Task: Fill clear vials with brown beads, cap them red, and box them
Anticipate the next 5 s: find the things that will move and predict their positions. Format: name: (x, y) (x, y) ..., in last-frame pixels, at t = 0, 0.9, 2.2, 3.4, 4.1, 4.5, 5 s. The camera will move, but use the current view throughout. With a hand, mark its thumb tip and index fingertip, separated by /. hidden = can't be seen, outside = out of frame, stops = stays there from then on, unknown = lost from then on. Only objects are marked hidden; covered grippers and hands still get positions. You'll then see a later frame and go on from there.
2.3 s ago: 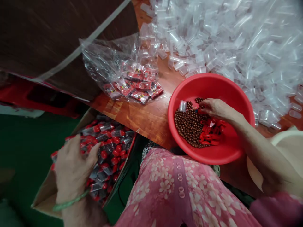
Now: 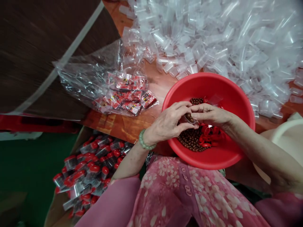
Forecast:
clear plastic vial: (190, 118) (188, 122) (185, 111) stops
red plastic cap: hidden hidden (206, 91) (198, 104) (190, 102) (187, 99) (185, 99)
left hand: (196, 128)/(193, 115) (194, 132)/(194, 105) (190, 117)/(188, 110) (190, 116)/(188, 111) (190, 115)/(189, 110) (189, 111)/(187, 108) (188, 109)/(186, 107)
right hand: (191, 117)/(185, 120) (193, 135)/(198, 125) (202, 94)/(202, 90) (195, 108)/(200, 102) (190, 105)/(195, 102) (181, 123)/(182, 93) (180, 115)/(181, 93)

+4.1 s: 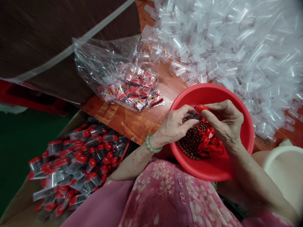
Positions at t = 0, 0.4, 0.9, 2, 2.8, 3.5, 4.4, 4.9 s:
clear plastic vial: (193, 117) (195, 115) (194, 115) (171, 157) hidden hidden hidden hidden
red plastic cap: (201, 109) (199, 106) (197, 105) hidden hidden hidden hidden hidden
left hand: (199, 121)/(198, 116) (198, 117)/(197, 114) (198, 115)/(196, 112) (178, 158)/(176, 133) (92, 160)/(90, 142) (187, 75)/(184, 71) (206, 131)/(205, 107) (191, 114)/(192, 100)
right hand: (202, 112)/(206, 110) (188, 128)/(196, 98) (187, 120)/(195, 98) (175, 160)/(170, 143) (204, 129)/(204, 123) (213, 126)/(210, 128) (212, 136)/(203, 123) (196, 111)/(194, 114)

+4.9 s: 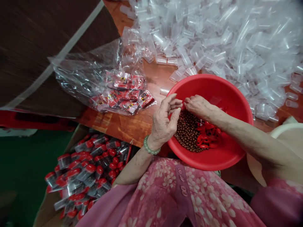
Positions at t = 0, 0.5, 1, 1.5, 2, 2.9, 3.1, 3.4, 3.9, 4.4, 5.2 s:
clear plastic vial: (196, 122) (193, 125) (191, 128) (192, 125) (187, 119) (187, 120) (184, 118) (184, 117) (182, 112) stops
red plastic cap: hidden hidden hidden hidden hidden (207, 108) (209, 104) (204, 103) (196, 107) (195, 119) (195, 107)
left hand: (178, 110)/(177, 96) (179, 110)/(178, 97) (192, 133)/(193, 111) (196, 133)/(197, 116) (196, 127)/(193, 121) (194, 125)/(192, 124) (193, 124)/(192, 119) (193, 128)/(191, 118) (189, 122)/(187, 110) (195, 117)/(186, 113) (192, 116)/(186, 113)
right hand: (189, 105)/(188, 108) (186, 137)/(176, 137) (195, 142)/(185, 129) (201, 129)/(191, 117) (207, 117)/(207, 117) (195, 124)/(200, 120) (200, 117)/(202, 118) (194, 114)/(194, 114) (199, 109)/(195, 114) (193, 124)/(193, 121) (194, 117)/(193, 114)

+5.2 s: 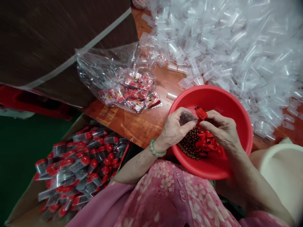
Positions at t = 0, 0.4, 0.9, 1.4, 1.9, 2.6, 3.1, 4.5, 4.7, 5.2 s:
clear plastic vial: (188, 118) (186, 116) (188, 115) (189, 116) (193, 119) (192, 118) (187, 116) (192, 121) (193, 123) (186, 117)
red plastic cap: (201, 113) (202, 117) (199, 119) (202, 110) (201, 109) (204, 107) hidden (218, 120) (220, 119) (211, 124)
left hand: (198, 122)/(192, 118) (197, 120)/(193, 115) (197, 120)/(196, 115) (199, 124)/(197, 114) (201, 131)/(201, 119) (201, 129)/(201, 116) (193, 126)/(198, 113) (198, 129)/(202, 119) (198, 130)/(204, 120) (194, 125)/(196, 117)
right hand: (199, 123)/(199, 120) (206, 122)/(205, 122) (198, 121)/(197, 120) (202, 109)/(199, 106) (201, 109)/(193, 103) (205, 107)/(201, 99) (181, 130)/(182, 129) (200, 118)/(202, 117) (203, 116)/(202, 114) (196, 126)/(196, 125)

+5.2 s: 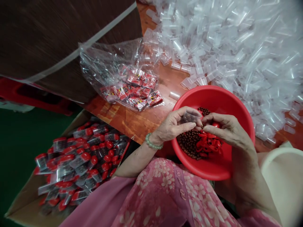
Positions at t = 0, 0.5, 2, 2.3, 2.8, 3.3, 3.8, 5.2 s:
clear plastic vial: (190, 118) (196, 121) (195, 118) (195, 119) (197, 120) (196, 121) (197, 119) hidden
red plastic cap: (215, 125) (215, 112) (199, 111) (199, 112) (201, 111) (199, 114) (199, 111) hidden
left hand: (198, 126)/(201, 118) (204, 129)/(206, 122) (207, 120)/(203, 122) (209, 120)/(203, 123) (211, 118)/(205, 122) (209, 120)/(200, 124) (208, 120)/(204, 118) (140, 120)/(146, 108)
right hand: (200, 127)/(199, 126) (211, 114)/(213, 104) (187, 126)/(198, 106) (187, 125)/(197, 109) (190, 124)/(200, 107) (190, 124)/(198, 116) (191, 125)/(198, 103) (211, 114)/(211, 110)

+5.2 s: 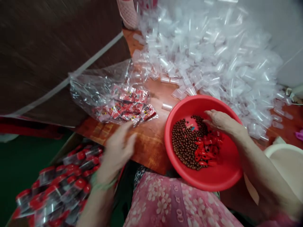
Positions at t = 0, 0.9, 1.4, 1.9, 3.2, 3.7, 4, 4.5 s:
handful of empty clear vials: hidden hidden (189, 90) (198, 77) (189, 126) stops
left hand: (135, 138)/(140, 124) (187, 97)/(191, 89) (187, 95)/(189, 89) (193, 79)/(196, 72) (184, 103)/(189, 94) (199, 102)/(201, 101) unknown

